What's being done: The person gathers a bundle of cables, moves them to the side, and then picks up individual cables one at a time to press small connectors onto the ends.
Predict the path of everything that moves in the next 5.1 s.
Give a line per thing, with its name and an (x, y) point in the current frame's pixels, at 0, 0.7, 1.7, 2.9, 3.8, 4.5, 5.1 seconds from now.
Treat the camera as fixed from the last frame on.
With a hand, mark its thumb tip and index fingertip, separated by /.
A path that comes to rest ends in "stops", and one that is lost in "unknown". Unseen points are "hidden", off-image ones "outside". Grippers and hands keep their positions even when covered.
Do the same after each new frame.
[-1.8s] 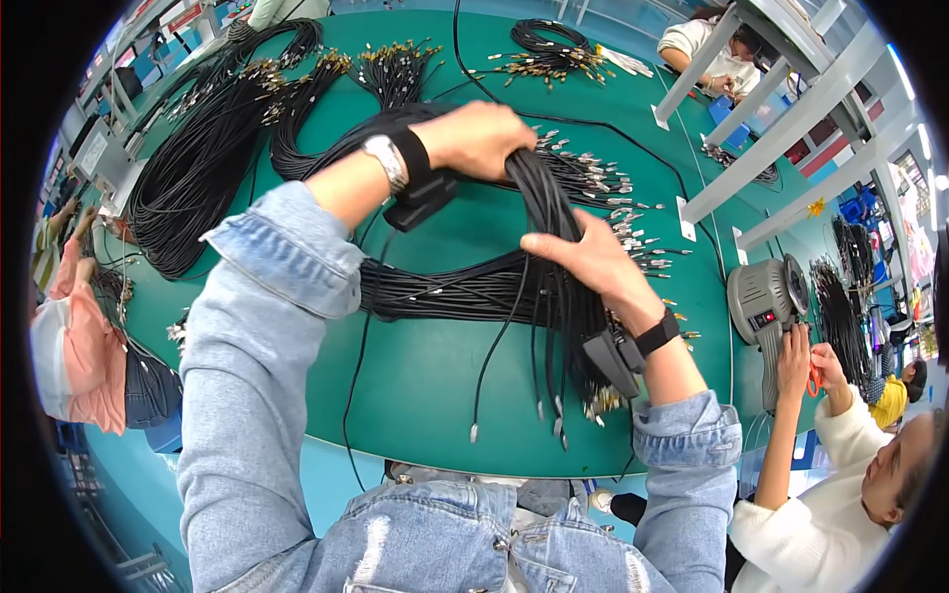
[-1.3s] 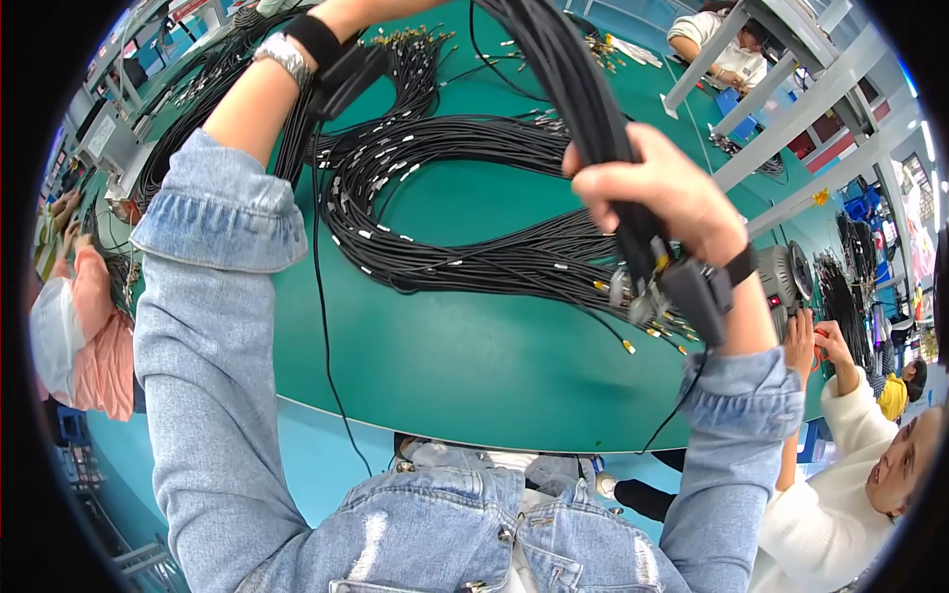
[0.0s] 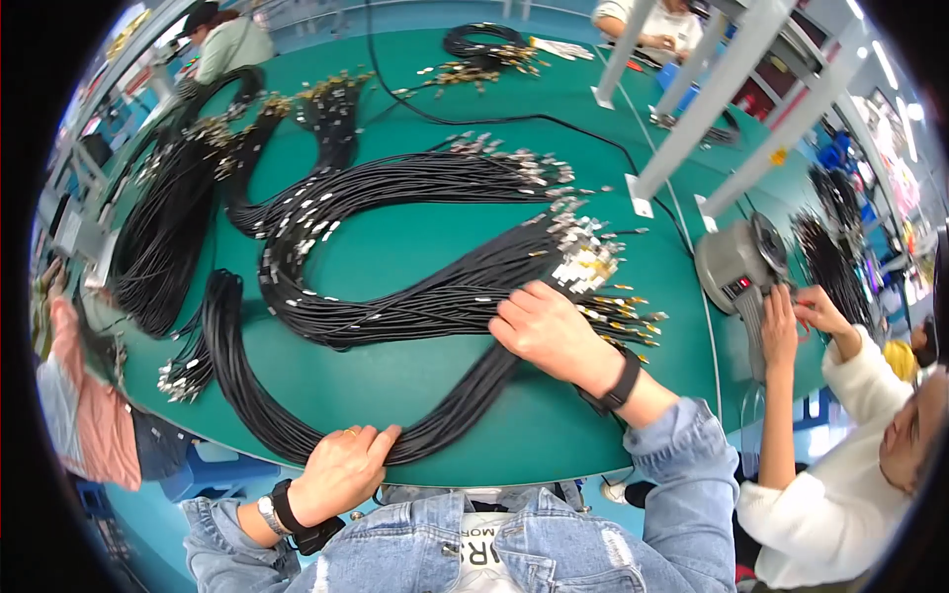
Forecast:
bundle of black cables: (289, 434) (316, 423) (276, 493) (264, 394) (228, 372) (223, 338) (223, 338)
single black cable with connector: hidden hidden hidden hidden hidden (497, 346) (520, 355)
left hand: (376, 467)/(390, 432) (239, 335)/(237, 328) (183, 388)/(214, 342) (218, 293)/(203, 280) (447, 383)/(441, 326) (465, 367)/(457, 350) (497, 376)/(495, 358)
right hand: (512, 336)/(517, 335) (618, 323)/(608, 319) (639, 344)/(625, 335) (492, 338)/(475, 329) (517, 359)/(515, 329) (531, 334)/(517, 338) (541, 349)/(532, 355)

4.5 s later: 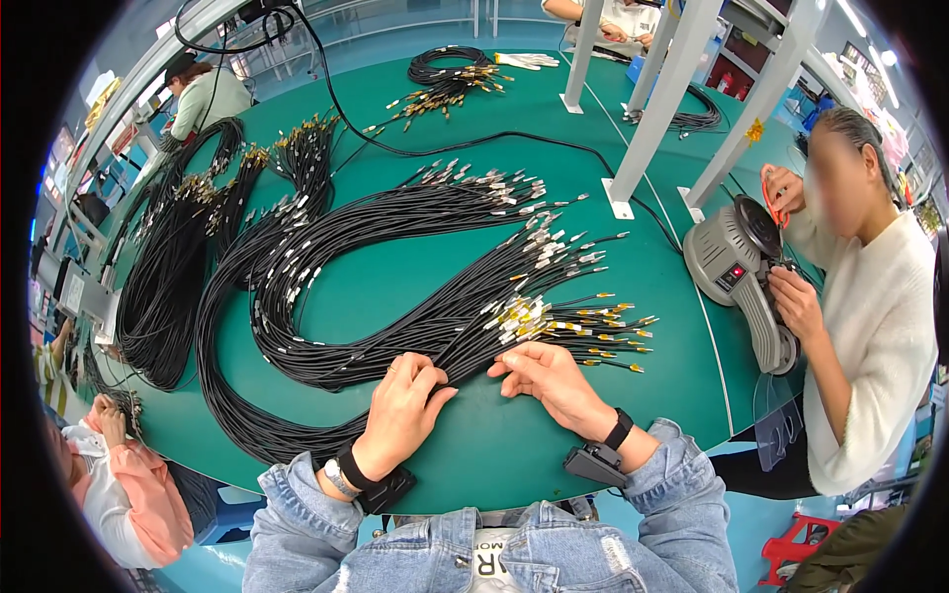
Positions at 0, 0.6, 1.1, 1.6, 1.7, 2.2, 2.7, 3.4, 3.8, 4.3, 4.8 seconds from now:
single black cable with connector: (477, 372) (499, 379) (505, 378) (513, 382) (513, 384) (506, 387) (505, 390) stops
left hand: (450, 396)/(438, 380) (479, 402)/(473, 385) (498, 406)/(495, 403) (501, 393)/(507, 399) (501, 396)/(507, 401) (493, 395)/(501, 403) (493, 399)/(499, 407) (493, 405)/(496, 418) (493, 408)/(496, 420) (495, 410)/(496, 421) (496, 408)/(507, 409)
right hand: (510, 357)/(498, 362) (520, 371)/(512, 377) (526, 365)/(522, 363) (524, 372)/(526, 379) (520, 377)/(523, 382) (512, 382)/(513, 388) (512, 381)/(516, 391) (514, 385)/(520, 395) (515, 384)/(520, 395) (516, 384)/(521, 395) (518, 382)/(514, 384)

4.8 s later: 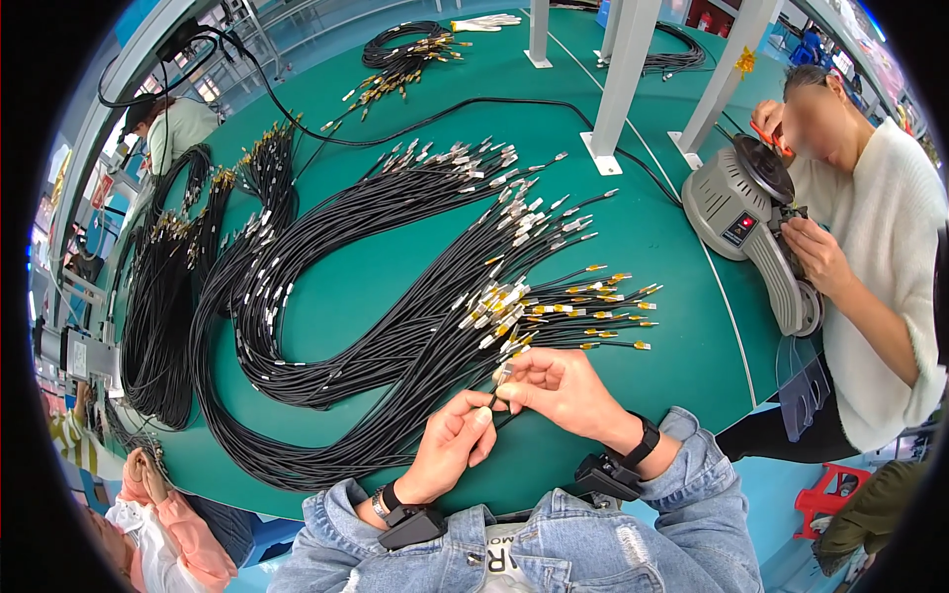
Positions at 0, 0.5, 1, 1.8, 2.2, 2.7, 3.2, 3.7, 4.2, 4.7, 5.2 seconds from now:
single black cable with connector: (494, 396) (503, 397) (509, 394) (509, 385) (507, 384) (508, 388) (535, 393) hidden hidden hidden hidden
left hand: (486, 410)/(500, 409) (493, 411)/(508, 410) (508, 402)/(517, 409) (507, 394)/(516, 398) (504, 390)/(514, 399) (507, 393)/(518, 400) (492, 365)/(492, 356) (496, 373)/(489, 373) (497, 386)/(495, 379) (499, 389)/(499, 376) (489, 378)/(493, 377)
right hand: (503, 382)/(501, 383) (514, 367)/(509, 370) (516, 377)/(514, 382) (519, 367)/(521, 375) (513, 371)/(520, 378) (513, 376)/(520, 382) (558, 361)/(562, 366) (514, 365)/(509, 360) (512, 370)/(513, 376) (512, 372)/(512, 377) (511, 381)/(506, 368)

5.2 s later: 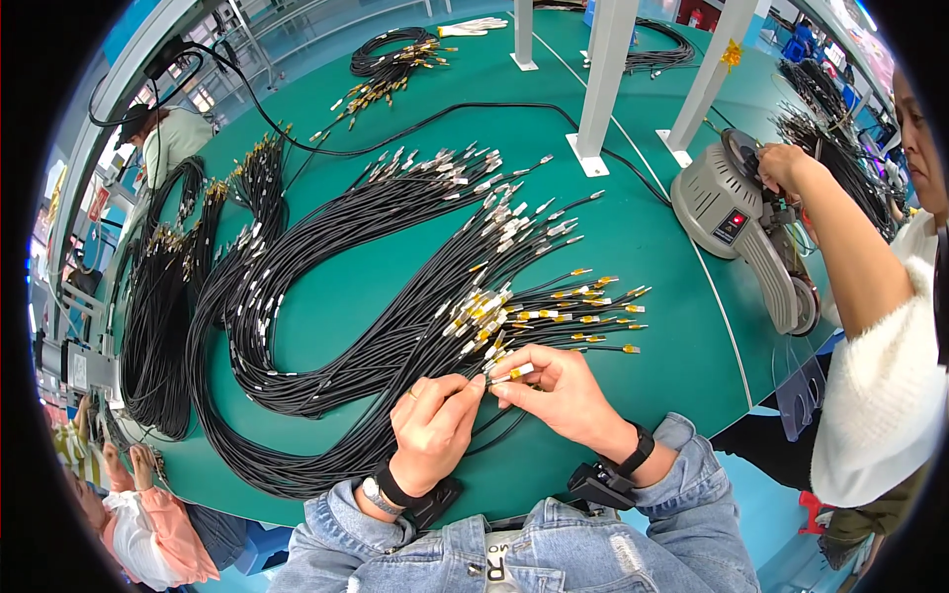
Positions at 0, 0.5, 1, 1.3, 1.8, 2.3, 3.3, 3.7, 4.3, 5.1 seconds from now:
right hand: (496, 388)/(491, 375) (498, 386)/(491, 370) (501, 384)/(496, 369) (500, 385)/(495, 370) (513, 370)/(497, 361) (514, 375)/(499, 364) (511, 380)/(501, 377) (513, 382)/(505, 380) (513, 381)/(507, 384) (503, 385)/(495, 380)

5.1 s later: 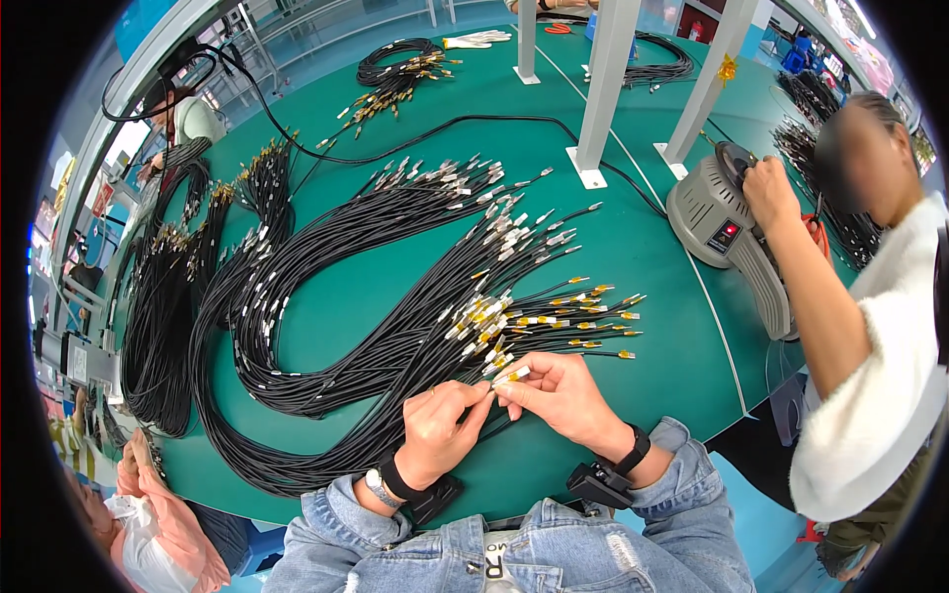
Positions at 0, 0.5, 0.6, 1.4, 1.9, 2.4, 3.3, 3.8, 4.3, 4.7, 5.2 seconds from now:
single black cable with connector: (492, 385) (497, 387) (494, 387) (493, 391) (493, 394) (493, 389) (522, 393) hidden hidden hidden hidden
single black cable with connector: hidden hidden hidden hidden hidden hidden hidden (500, 381) (495, 397) (496, 403) (497, 404)
left hand: (490, 393)/(482, 392) (488, 397)/(485, 394) (492, 395)/(489, 390) (489, 401)/(487, 402) (488, 408)/(487, 407) (490, 404)/(489, 406) (513, 442)/(508, 428) (501, 396)/(496, 394) (496, 409)/(489, 411) (494, 414)/(487, 418) (493, 418)/(486, 420)
right hand: (503, 388)/(495, 383) (504, 384)/(502, 386) (501, 384)/(499, 386) (501, 384)/(505, 387) (504, 383)/(509, 390) (505, 379)/(503, 379) (550, 380)/(549, 373) (525, 385)/(521, 377) (502, 394)/(504, 403) stops

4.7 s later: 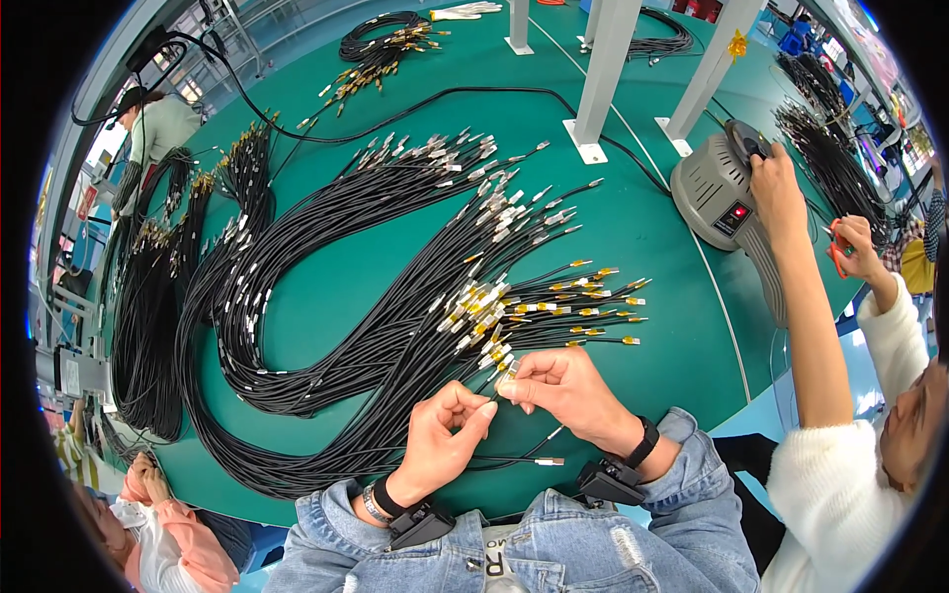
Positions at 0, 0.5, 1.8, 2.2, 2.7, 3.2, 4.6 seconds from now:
left hand: (492, 409)/(485, 413) (491, 412)/(484, 414) (479, 395)/(468, 395) (484, 400)/(478, 392) (483, 399)/(477, 397) (483, 403)/(479, 404) (484, 409)/(478, 409)
right hand: (503, 389)/(507, 399) (503, 389)/(509, 399) (508, 381)/(506, 372) (493, 390)/(499, 386) stops

